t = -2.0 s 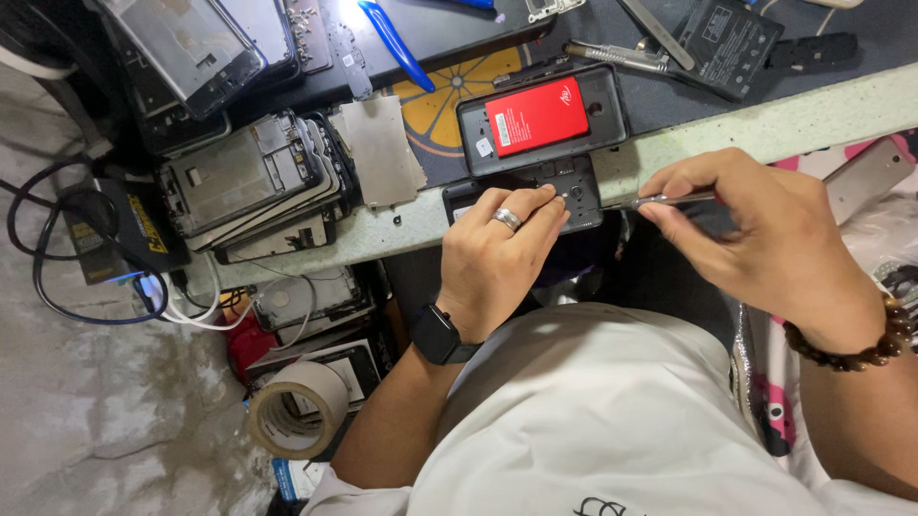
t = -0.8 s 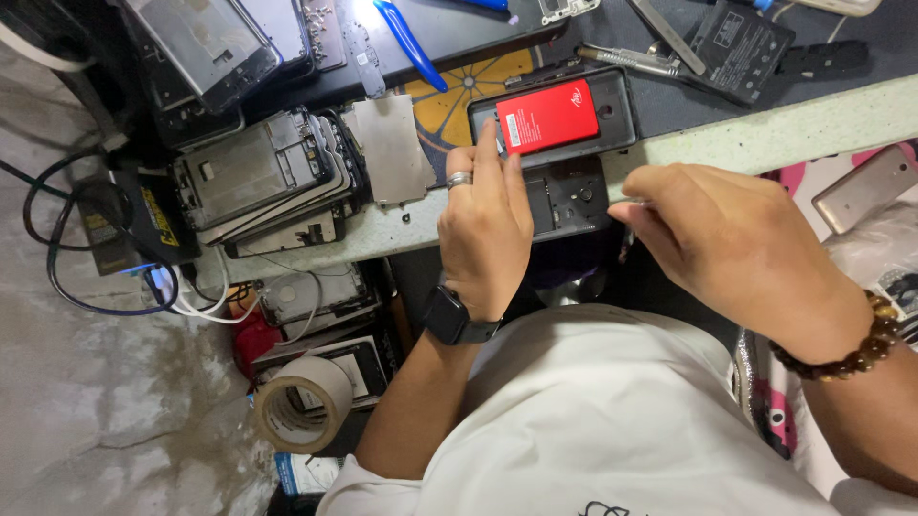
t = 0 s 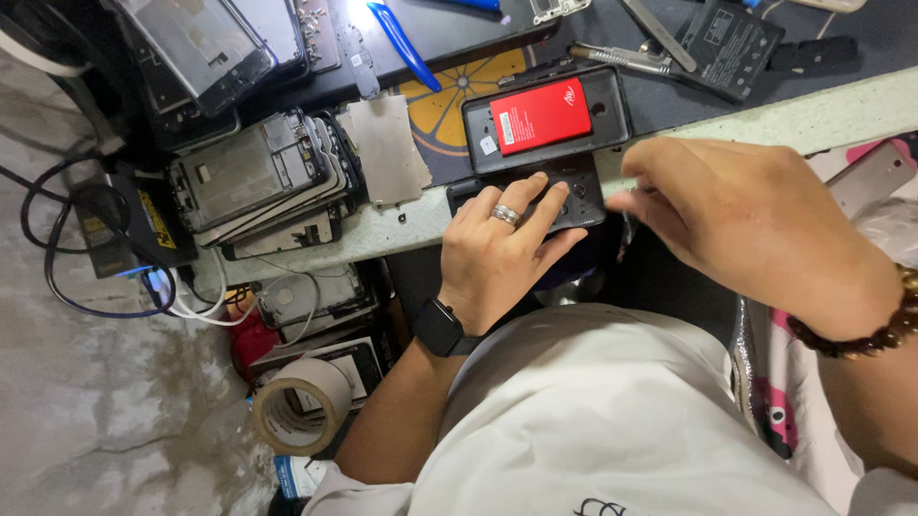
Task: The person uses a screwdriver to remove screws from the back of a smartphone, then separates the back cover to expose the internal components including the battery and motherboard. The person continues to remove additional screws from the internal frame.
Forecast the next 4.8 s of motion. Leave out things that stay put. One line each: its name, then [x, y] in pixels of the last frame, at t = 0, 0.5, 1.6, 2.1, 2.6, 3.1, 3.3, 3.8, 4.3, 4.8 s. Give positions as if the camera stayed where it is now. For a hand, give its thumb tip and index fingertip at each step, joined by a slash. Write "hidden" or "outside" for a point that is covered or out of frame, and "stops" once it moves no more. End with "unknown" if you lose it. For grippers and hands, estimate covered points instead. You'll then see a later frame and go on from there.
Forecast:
silver precision screwdriver with red cap: [631, 186] [631, 187] [671, 183] [679, 189] [742, 164] [619, 209] [612, 202] [605, 210] [512, 136] [663, 163]
left hand: [577, 231]/[561, 186] [581, 231]/[560, 183] [580, 237]/[572, 194] [565, 238]/[570, 192] [544, 244]/[550, 206] [540, 244]/[548, 205] [541, 243]/[549, 205] [542, 244]/[549, 206] [525, 239]/[538, 211] [540, 242]/[550, 231]
right hand: [621, 202]/[643, 169] [628, 202]/[630, 171] [645, 201]/[672, 160] [651, 200]/[679, 166] [690, 182]/[712, 149] [602, 209]/[613, 204] [601, 213]/[613, 199] [596, 216]/[612, 198] [512, 143]/[506, 136] [617, 184]/[631, 140]

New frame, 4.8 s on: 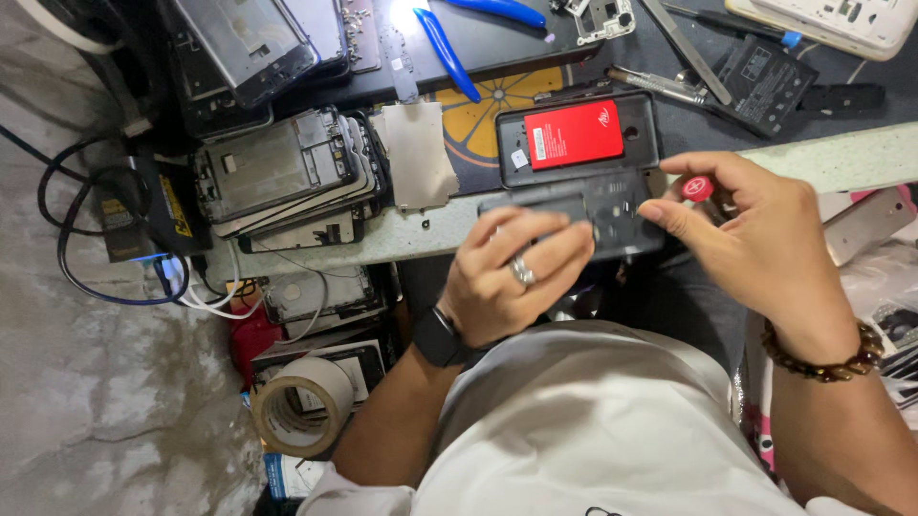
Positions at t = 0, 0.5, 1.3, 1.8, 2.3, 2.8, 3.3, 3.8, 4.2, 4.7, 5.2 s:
black smartphone without back cover: [571, 221] [565, 148] stops
silver precision screwdriver with red cap: [694, 191] [686, 121] [674, 131] hidden hidden hidden [612, 147] [622, 145] [620, 147] [650, 140] [687, 145]
left hand: [572, 258]/[584, 249] [568, 199]/[564, 136] [572, 198]/[574, 149] [570, 197]/[572, 148] [569, 197]/[571, 148] [569, 197]/[571, 151] [570, 194]/[572, 148] [569, 197]/[570, 149] [570, 198]/[571, 149] [569, 199]/[567, 151] [573, 176]/[566, 148]
right hand: [647, 207]/[664, 166] [633, 138]/[632, 105] [652, 134]/[684, 82] [611, 154]/[650, 142] [619, 155]/[681, 151] [628, 151]/[699, 145] [612, 170]/[619, 139] [614, 165]/[633, 132] [622, 163]/[626, 141] [635, 160]/[640, 118] [670, 153]/[696, 135]

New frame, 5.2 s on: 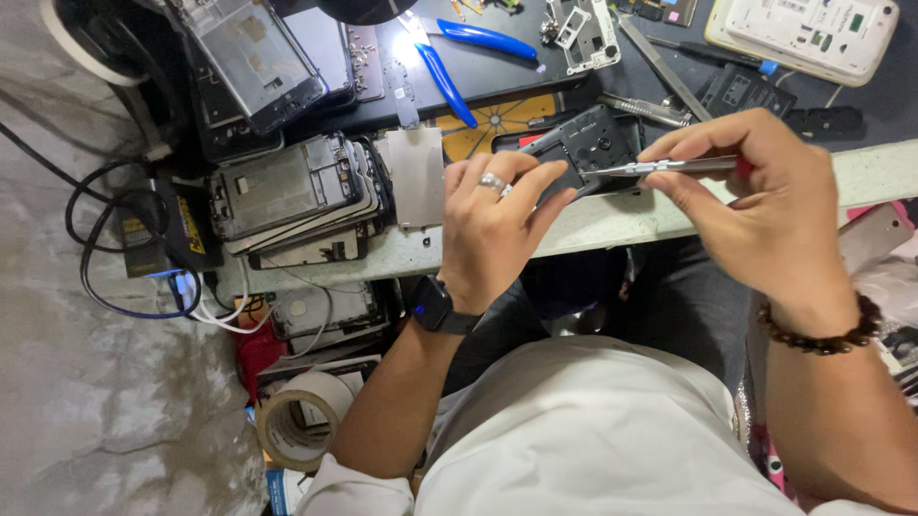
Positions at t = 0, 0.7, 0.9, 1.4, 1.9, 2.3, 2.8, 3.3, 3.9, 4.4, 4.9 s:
silver precision screwdriver with red cap: [671, 166] [663, 184] [662, 193] [639, 198] [609, 198] [615, 194] [566, 198] hidden hidden hidden [582, 189]
left hand: [567, 195]/[559, 169] [526, 143]/[517, 134] [544, 191]/[526, 154] [544, 227]/[512, 162] [542, 228]/[511, 162] [543, 228]/[512, 162] [544, 227]/[513, 160] [543, 227]/[514, 160] [546, 231]/[488, 140] [546, 231]/[488, 140] [549, 230]/[503, 148]
right hand: [656, 173]/[679, 157] [648, 187]/[683, 181] [647, 193]/[678, 185] [617, 203]/[635, 192] [610, 210]/[601, 192] [615, 207]/[606, 186] [579, 207]/[582, 193] [588, 201]/[633, 190] [573, 199]/[607, 188] [580, 201]/[615, 193] [591, 208]/[576, 182]

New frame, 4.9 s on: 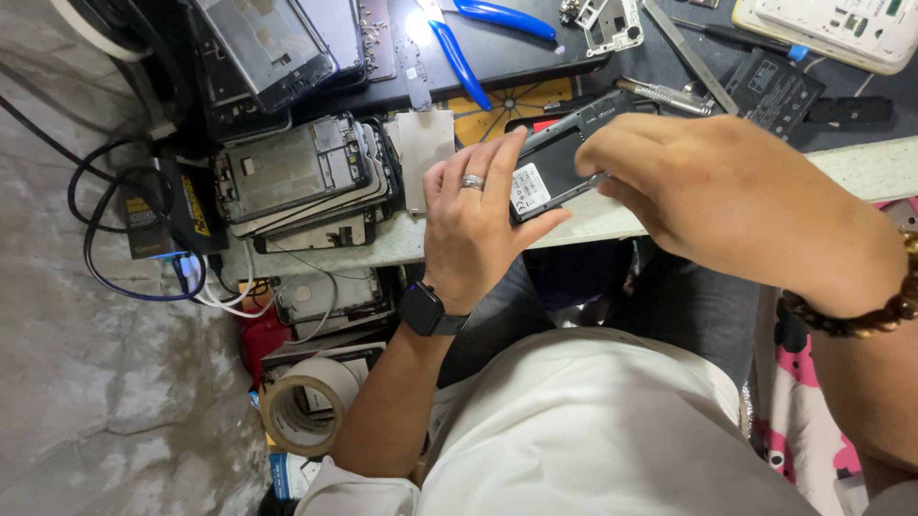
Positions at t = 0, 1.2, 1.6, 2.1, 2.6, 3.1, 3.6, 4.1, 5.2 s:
black smartphone without back cover: [568, 155] [583, 163] [583, 163] [572, 172] [579, 180] stops
silver precision screwdriver with red cap: [601, 176] [634, 145] [655, 159] [625, 139] [629, 133] hidden hidden hidden [587, 131]
left hand: [561, 219]/[517, 132] [544, 153]/[544, 142] [527, 139]/[521, 114] [559, 233]/[503, 129] [559, 239]/[524, 158] [562, 241]/[527, 159] [561, 238]/[520, 145] [562, 241]/[515, 140] [562, 240]/[515, 139]
right hand: [609, 197]/[595, 169] [624, 155]/[641, 150] [638, 160]/[660, 157] [587, 140]/[601, 126] [611, 144]/[622, 124] [596, 135]/[639, 125] [595, 134]/[631, 121] [587, 134]/[576, 124] [583, 138]/[583, 119]

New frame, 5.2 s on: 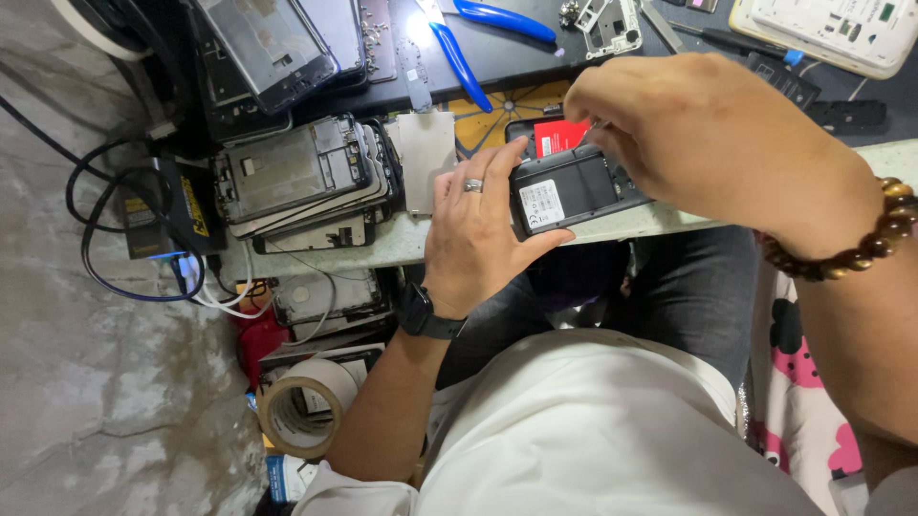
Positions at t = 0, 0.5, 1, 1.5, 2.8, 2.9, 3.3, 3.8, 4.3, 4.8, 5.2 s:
silver precision screwdriver with red cap: [591, 132] [626, 121] [602, 139] [551, 148] hidden hidden hidden [549, 142] [611, 136] [662, 166] [708, 189]
left hand: [564, 241]/[518, 140] [550, 198]/[533, 162] [520, 145]/[517, 134] [561, 235]/[519, 144] [560, 239]/[497, 122] [562, 237]/[500, 126] [562, 238]/[508, 130] [565, 236]/[519, 138] [533, 163]/[530, 152] [537, 202]/[521, 160] [558, 228]/[537, 150]
right hand: [587, 139]/[587, 120] [613, 135]/[614, 111] [591, 155]/[593, 136] [563, 149]/[572, 132] [543, 139]/[574, 129] [543, 146]/[529, 137] [528, 143]/[541, 111] [555, 134]/[548, 115] [592, 148]/[601, 124] [648, 169]/[667, 154] [688, 189]/[703, 172]

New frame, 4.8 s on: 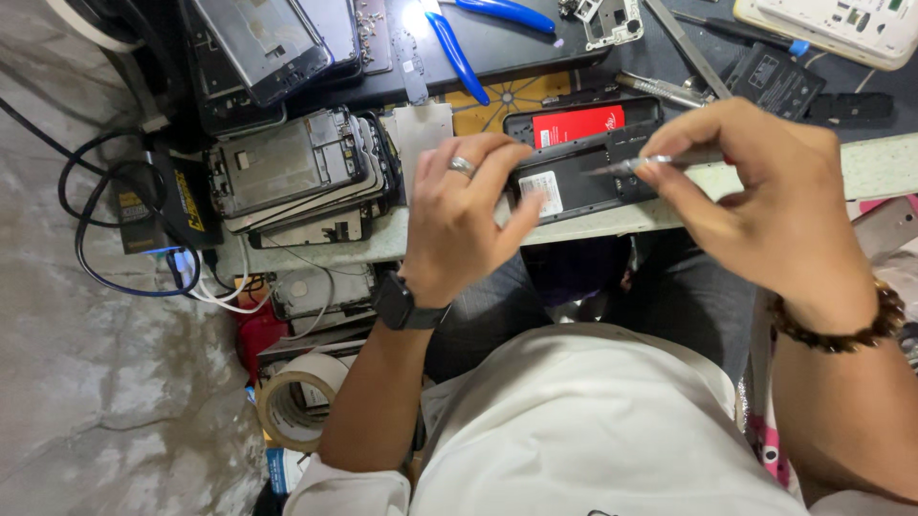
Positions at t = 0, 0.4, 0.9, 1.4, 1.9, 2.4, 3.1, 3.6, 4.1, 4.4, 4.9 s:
black smartphone without back cover: [585, 175] [590, 172] [607, 163] [567, 212] [581, 192] [603, 159] [587, 171] [578, 170] stops
silver precision screwdriver with red cap: [667, 161] [714, 184] [803, 146] [796, 165] [796, 167] [770, 161] [721, 98] [659, 94] hidden hidden hidden
left hand: [539, 197]/[522, 154] [559, 223]/[539, 143] [581, 220]/[553, 128] [493, 134]/[555, 109] [586, 149]/[587, 102] [642, 165]/[603, 104] [593, 219]/[618, 172] [594, 221]/[600, 179] [590, 221]/[599, 181] [592, 219]/[599, 179] [587, 211]/[599, 174]
right hand: [652, 163]/[673, 148] [693, 184]/[710, 167] [792, 154]/[844, 143] [787, 173]/[855, 147] [785, 174]/[858, 148] [748, 159]/[822, 136] [698, 102]/[746, 64] [634, 116]/[656, 64] [617, 116]/[701, 93] [626, 105]/[632, 101] [602, 102]/[667, 86]

